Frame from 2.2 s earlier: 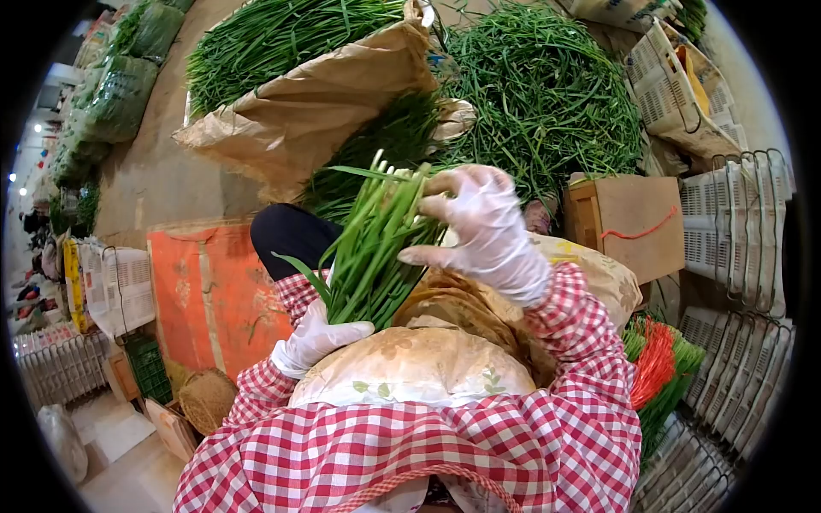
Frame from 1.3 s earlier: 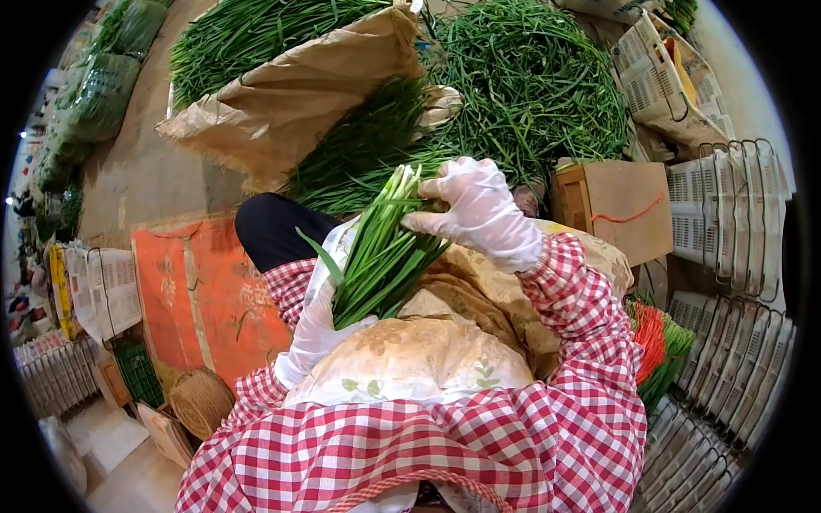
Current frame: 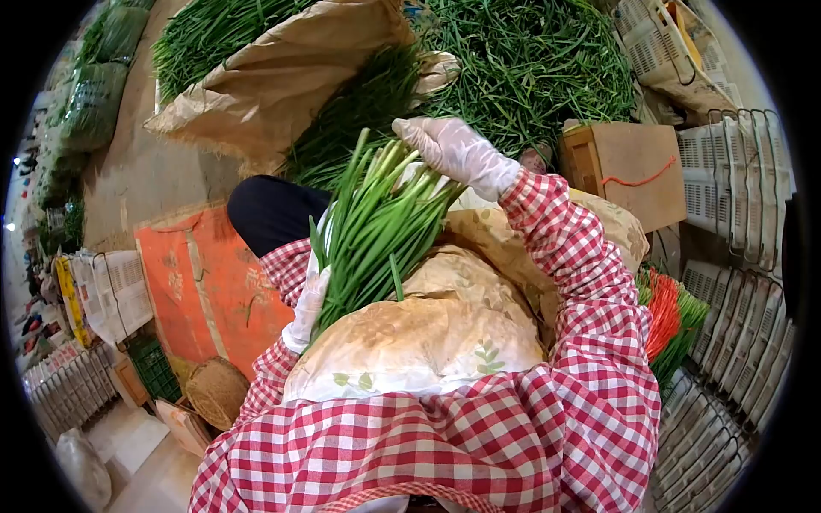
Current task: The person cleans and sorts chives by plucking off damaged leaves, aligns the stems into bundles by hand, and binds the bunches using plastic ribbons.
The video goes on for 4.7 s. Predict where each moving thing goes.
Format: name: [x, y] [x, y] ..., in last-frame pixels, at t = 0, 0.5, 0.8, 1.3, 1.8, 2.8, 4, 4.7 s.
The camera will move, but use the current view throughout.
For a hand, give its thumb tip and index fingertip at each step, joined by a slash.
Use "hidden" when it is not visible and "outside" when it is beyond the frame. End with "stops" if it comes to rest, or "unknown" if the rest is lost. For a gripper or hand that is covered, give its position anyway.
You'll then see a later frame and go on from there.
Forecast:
bunch of green chives: [375, 231] [363, 227] [359, 226] [361, 226] [349, 224] [353, 223] stops
left hand: [332, 273]/[336, 242] [325, 271]/[335, 251] [312, 269]/[333, 260] [306, 270]/[332, 258] [295, 277]/[323, 258] [298, 279]/[326, 262] [308, 270]/[336, 258] [310, 266]/[343, 253]
right hand: [392, 126]/[398, 130] [416, 178]/[431, 158] [399, 210]/[406, 188] [533, 87]/[513, 88] [403, 206]/[413, 173] [499, 66]/[536, 61] [482, 154]/[472, 138] [422, 197]/[414, 193]

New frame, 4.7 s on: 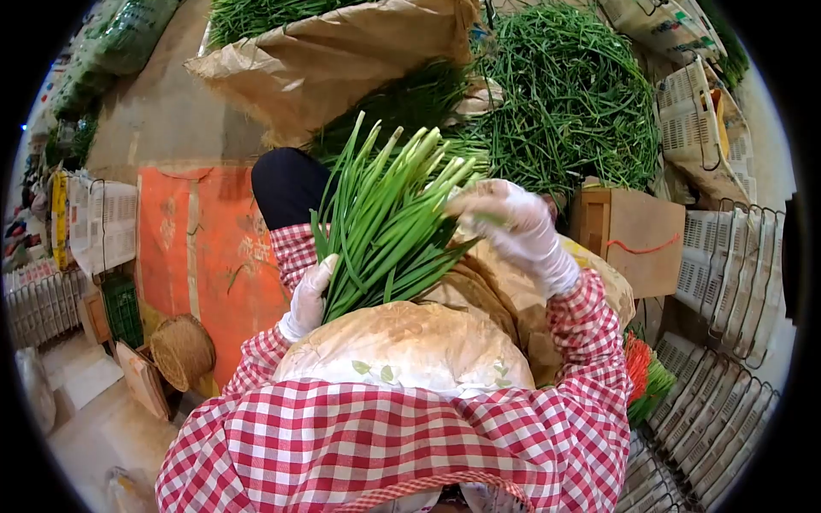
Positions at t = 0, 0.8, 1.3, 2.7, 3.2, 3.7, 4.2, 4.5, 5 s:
bunch of green chives: [382, 228] [369, 227] [381, 220] [540, 202] [520, 193] [477, 193] [467, 216] [443, 141] [361, 90]
left hand: [326, 254]/[360, 250] [318, 251]/[349, 252] [332, 251]/[349, 236] [471, 146]/[476, 161] [427, 167]/[455, 121] [459, 94]/[494, 58] [503, 102]/[515, 97] outside outside
right hand: [463, 221]/[455, 214] [431, 190]/[429, 179] [444, 264]/[441, 253] [539, 255]/[531, 214] [526, 245]/[515, 199] [504, 150]/[497, 148] [492, 145]/[501, 162] [495, 183]/[493, 167] [548, 119]/[548, 55]

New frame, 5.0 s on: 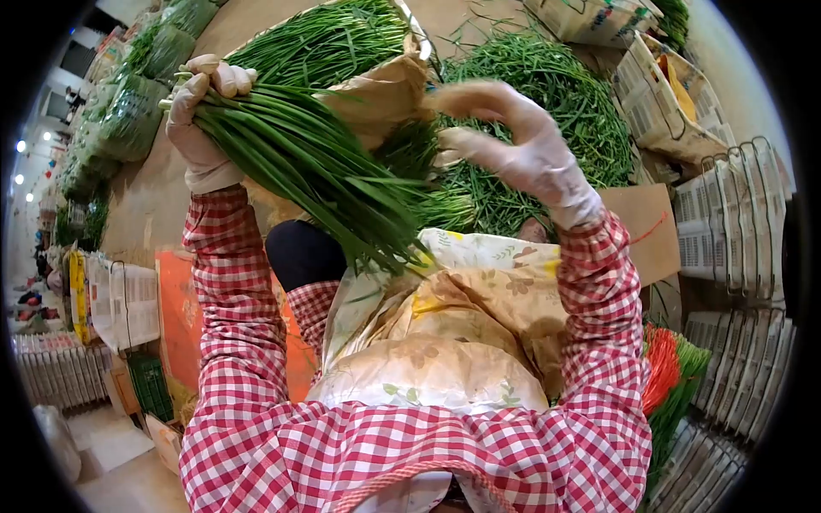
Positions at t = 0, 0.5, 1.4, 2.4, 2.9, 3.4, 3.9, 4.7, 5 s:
bunch of green chives: [314, 167] [276, 175] [427, 142] [691, 273] [642, 271] [652, 258] stops
bunch of green chives: [430, 207] [430, 207] [430, 207] [430, 207] [430, 207] [430, 207] [420, 219] [448, 189] [488, 95]
left hand: [192, 83]/[210, 65] [115, 155]/[121, 157] [534, 216]/[539, 219] [542, 151]/[540, 143] [470, 302]/[475, 294] [431, 193]/[430, 194] [427, 223]/[421, 221] [427, 193]/[430, 192] [450, 74]/[463, 64]
right hand: [448, 148]/[442, 101] [518, 227]/[521, 223] [422, 217]/[497, 120] [685, 244]/[693, 215] [613, 205]/[626, 180] [443, 230]/[443, 246] [444, 229]/[448, 239] [433, 201]/[444, 191] [501, 80]/[496, 69]

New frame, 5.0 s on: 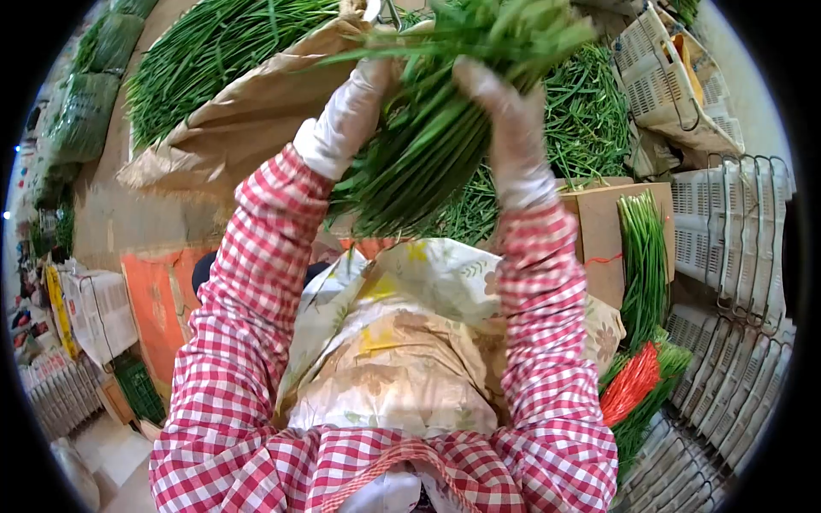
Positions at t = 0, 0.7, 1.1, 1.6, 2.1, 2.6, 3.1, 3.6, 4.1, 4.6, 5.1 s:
bunch of green chives: [443, 109] [342, 209] [391, 227] [432, 107] [455, 122] [363, 204] [228, 292] [292, 336] [302, 336] [316, 336] [335, 341]
left hand: [387, 52]/[413, 32] [270, 182]/[353, 160] [309, 185]/[361, 159] [382, 248]/[405, 257] [331, 206]/[366, 213] [306, 196]/[395, 164] [228, 380]/[241, 320] [296, 422]/[286, 375] [293, 418]/[287, 376] [310, 412]/[291, 366] [321, 417]/[302, 364]
right hand: [471, 74]/[465, 45] [385, 314]/[428, 201] [433, 280]/[452, 188] [464, 93]/[456, 73] [482, 105]/[483, 98] [409, 312]/[400, 272] [280, 429]/[248, 323] [395, 240]/[359, 235] [588, 161]/[552, 181] [342, 351]/[353, 304] [569, 251]/[527, 266]

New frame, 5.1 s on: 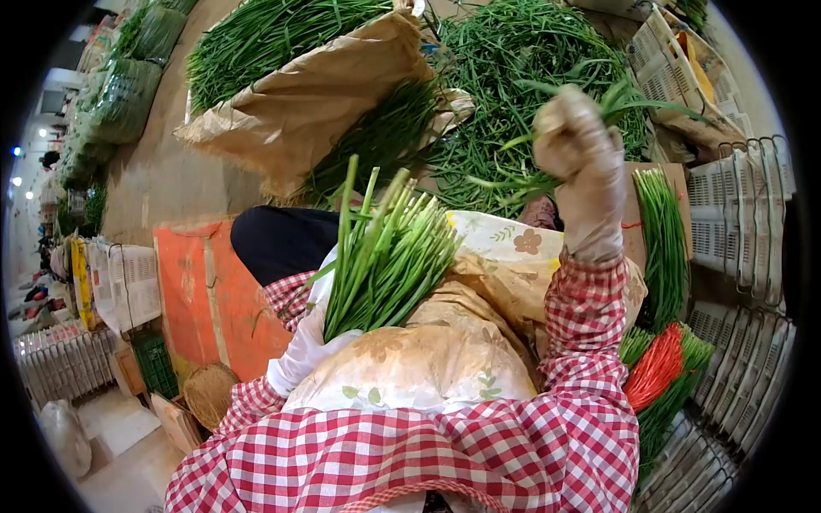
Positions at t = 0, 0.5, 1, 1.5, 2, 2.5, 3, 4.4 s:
bunch of green chives: [382, 263] [389, 268] [391, 278] [386, 289] [388, 303] [385, 306] [388, 304] [385, 279]
left hand: [360, 335]/[347, 283] [367, 269]/[371, 241] [356, 330]/[354, 282] [348, 320]/[359, 288] [354, 329]/[372, 293] [354, 343]/[377, 312] [354, 340]/[377, 307] [337, 339]/[345, 305]
right hand: [567, 102]/[545, 119] [436, 256]/[452, 229] [500, 180]/[508, 182] [510, 200]/[512, 209] [438, 267]/[447, 258] [463, 213]/[499, 191] [430, 243]/[438, 236] [412, 210]/[406, 191]

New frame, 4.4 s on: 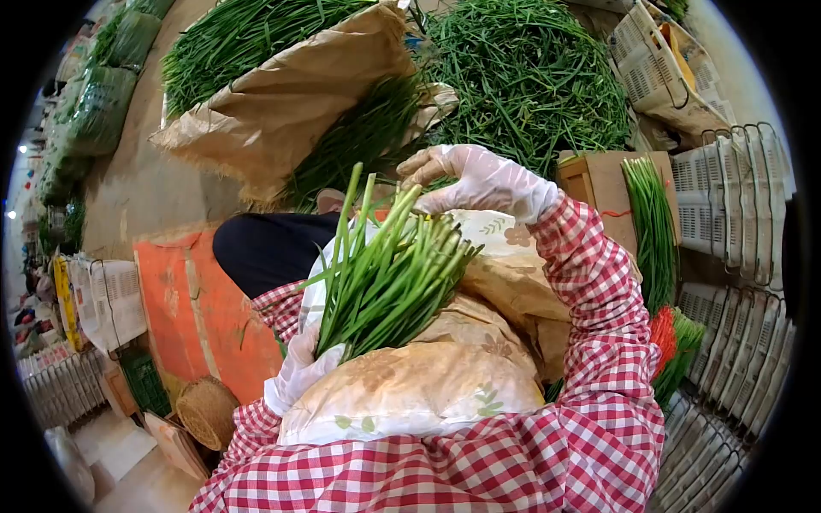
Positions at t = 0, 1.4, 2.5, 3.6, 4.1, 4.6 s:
bunch of green chives: [385, 282] [369, 284] [360, 289] [367, 275] [373, 279] [368, 271]
left hand: [340, 350]/[343, 313] [319, 323]/[337, 309] [316, 316]/[343, 307] [316, 326]/[333, 310] [321, 331]/[338, 315] [321, 331]/[339, 315]
right hand: [414, 209]/[404, 189] [472, 197]/[472, 187] [385, 250]/[388, 222] [495, 123]/[499, 111] [414, 241]/[410, 243] [503, 171]/[493, 170]

